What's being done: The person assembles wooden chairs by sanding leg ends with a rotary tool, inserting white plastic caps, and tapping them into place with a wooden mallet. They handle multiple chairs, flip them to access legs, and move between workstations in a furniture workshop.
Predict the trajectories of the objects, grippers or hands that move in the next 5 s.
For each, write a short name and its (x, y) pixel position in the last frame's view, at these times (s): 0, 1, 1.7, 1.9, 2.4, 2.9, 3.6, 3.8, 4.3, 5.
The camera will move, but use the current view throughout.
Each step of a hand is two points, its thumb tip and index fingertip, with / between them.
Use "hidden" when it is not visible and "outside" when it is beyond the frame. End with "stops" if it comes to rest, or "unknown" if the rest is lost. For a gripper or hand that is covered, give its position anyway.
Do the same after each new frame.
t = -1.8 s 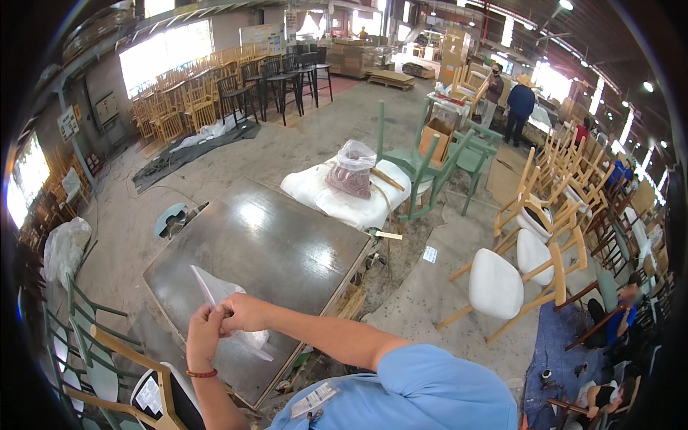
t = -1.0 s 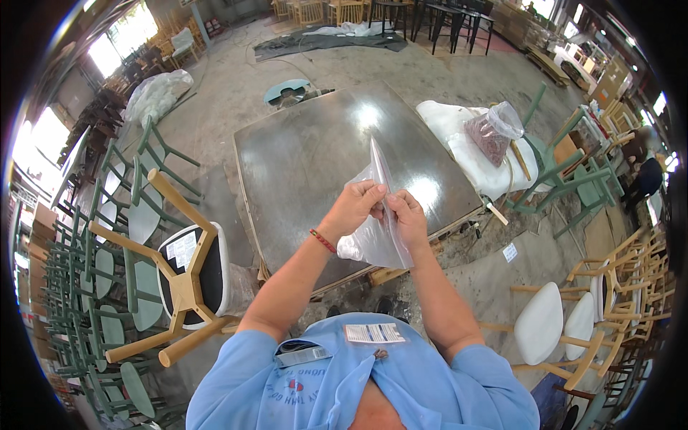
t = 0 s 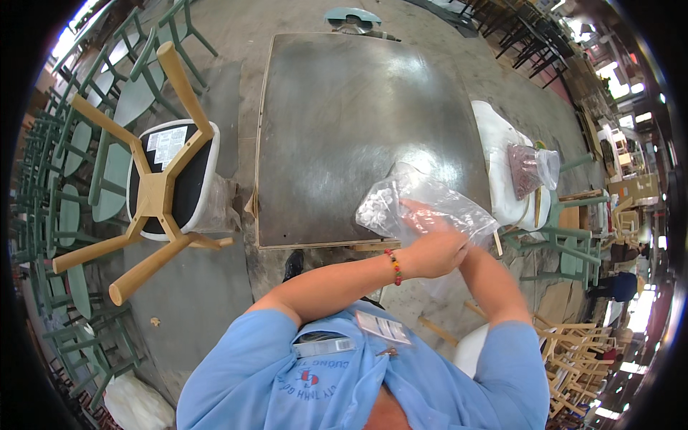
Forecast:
clear plastic zip bag of white caps: (421, 215) (411, 215) (412, 217) (407, 213) (411, 210) (400, 203) (408, 209) stops
handful of white plastic caps: hidden hidden hidden hidden hidden (439, 250) (458, 265) (446, 260) (451, 261) (464, 277)
left hand: (462, 252)/(460, 249) (369, 223)/(364, 200) (365, 216)/(360, 199) (365, 217)/(360, 201) (364, 211)/(361, 195) (353, 180)/(355, 166) (389, 220)/(383, 213) (433, 244)/(443, 259) (457, 247)/(461, 251) (466, 261)/(471, 262)
right hand: (408, 223)/(404, 204) (376, 209)/(370, 189) (390, 201)/(386, 192) (381, 198)/(376, 187) (385, 188)/(384, 187) (445, 251)/(440, 235) (465, 265)/(462, 251) (453, 268)/(454, 253) (523, 256)/(524, 252) (536, 211)/(536, 214)

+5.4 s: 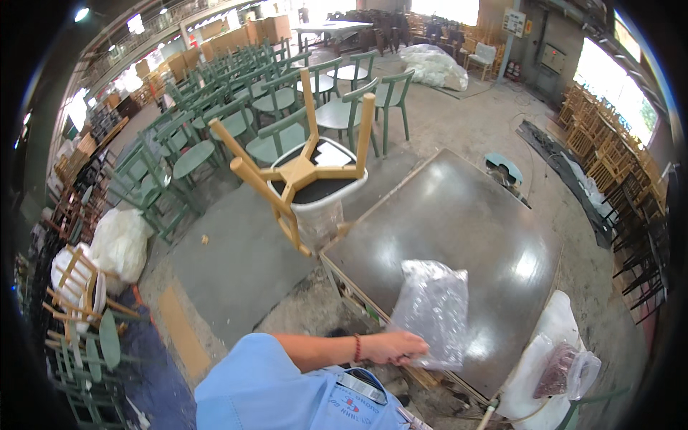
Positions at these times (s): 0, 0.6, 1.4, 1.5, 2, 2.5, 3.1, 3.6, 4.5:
wooden mallet: (536, 401) (401, 317) (327, 166) (345, 156) (347, 139) (356, 117) (376, 106) (377, 100) (395, 42)
white plastic cap: hidden hidden (254, 126) (292, 106) (359, 87) (369, 91) stops
left hand: (424, 348)/(425, 356) (322, 313)/(332, 306) (274, 142)/(286, 138) (306, 121)/(316, 120) (372, 94)/(379, 94) (384, 100)/(393, 107) (385, 102)/(396, 107) (384, 101)/(395, 107) (354, 125)/(358, 130)
right hand: outside (337, 311)/(345, 317) (285, 181)/(294, 184) (304, 178)/(318, 181) (316, 150)/(332, 154) (326, 128)/(345, 129) (352, 108)/(373, 113) (356, 98)/(377, 102) (353, 66)/(375, 57)

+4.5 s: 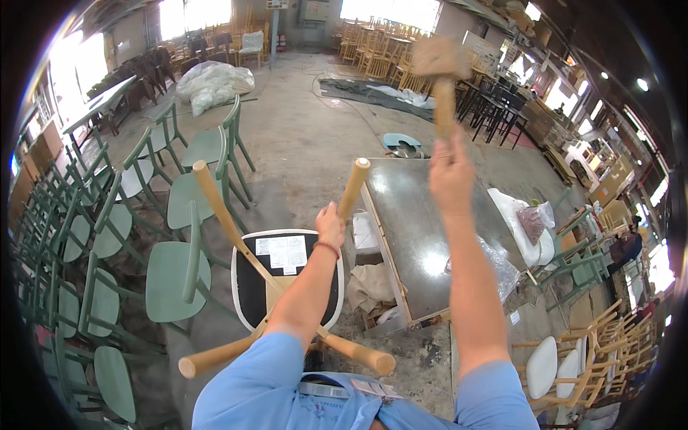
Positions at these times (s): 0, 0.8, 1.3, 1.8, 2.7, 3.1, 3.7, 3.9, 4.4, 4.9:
wooden mallet: (444, 102) (345, 173) (209, 167) (227, 195) (220, 164) (180, 73) (228, 76) (225, 189) (349, 407) (366, 423)
white plastic cap: hidden hidden (164, 216) (170, 171) (202, 159) stops
left hand: (329, 202)/(335, 203) (340, 276)/(332, 246) (188, 217)/(191, 200) (186, 172)/(190, 165) (213, 158)/(223, 156) (211, 163)/(221, 157) (222, 186)/(224, 175) (223, 187)/(225, 182) (236, 368)/(237, 372) outside
right hand: (433, 148)/(445, 129) (329, 260)/(336, 247) (188, 203)/(197, 207) (220, 218)/(224, 232) (221, 188)/(234, 186) (181, 101)/(201, 89) (224, 121)/(245, 100) (235, 211)/(249, 201) outside outside

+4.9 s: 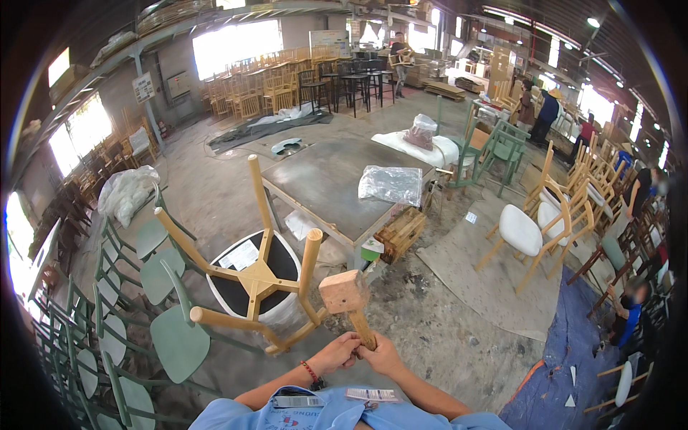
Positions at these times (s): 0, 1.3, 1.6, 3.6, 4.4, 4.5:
wooden mallet: (356, 315) (374, 285) (369, 269) (377, 352) (274, 340) (264, 337)
left hand: (358, 340)/(363, 340) (313, 229)/(320, 227) (319, 231)/(325, 228) (320, 375)/(324, 377) (262, 379)/(269, 372) (254, 375)/(261, 368)
right hand: (356, 347)/(358, 341) (360, 320)/(365, 320) (369, 303)/(370, 297) (377, 381)/(383, 380) (269, 372)/(277, 368) (260, 369)/(268, 364)

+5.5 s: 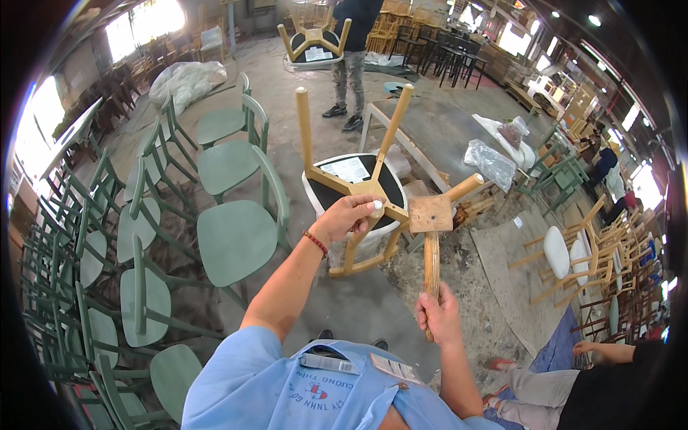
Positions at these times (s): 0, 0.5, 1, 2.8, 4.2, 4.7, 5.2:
wooden mallet: (431, 255) (424, 237) (440, 177) (512, 168) (500, 181) (473, 174) (473, 173)
left hand: (375, 202)/(383, 202) (374, 206)/(382, 206) (375, 212)/(381, 203) (408, 289)/(401, 288) (430, 248)/(423, 253) (461, 219)/(455, 224) (490, 189)/(489, 199)
right hand: (423, 293)/(422, 288) (429, 279)/(432, 259) (472, 237)/(477, 207) (532, 205)/(513, 184) (493, 209)/(493, 213) (484, 202)/(480, 213) (488, 193)/(485, 195)

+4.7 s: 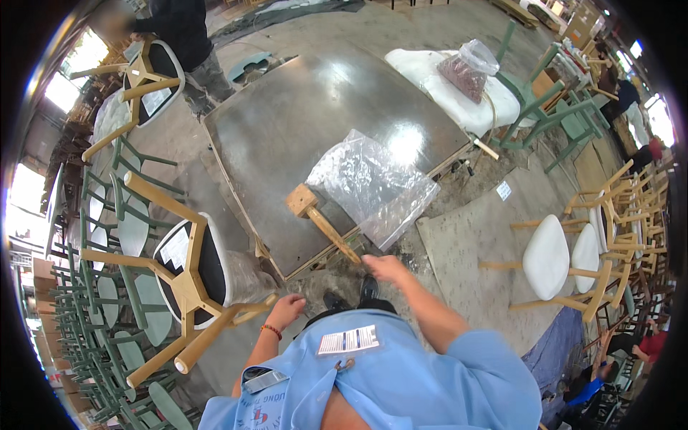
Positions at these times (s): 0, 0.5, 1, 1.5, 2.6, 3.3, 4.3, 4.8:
clear plastic zip bag of white caps: (373, 187) (373, 183) (375, 175) (376, 175) (368, 179) (400, 202) (428, 294) (413, 304)
left hand: (305, 299)/(305, 299) (375, 232)/(378, 243) (394, 222)/(400, 229) (402, 223)/(405, 232) (382, 233)/(384, 241) (399, 253)/(396, 260) (414, 306)/(411, 304) (380, 328)/(380, 329)
right hand: (363, 255)/(370, 260) (389, 222)/(387, 222) (395, 219)/(394, 218) (400, 217)/(399, 216) (418, 163)/(415, 166) (471, 175)/(458, 174) (620, 173)/(615, 161) (395, 315)/(399, 278)

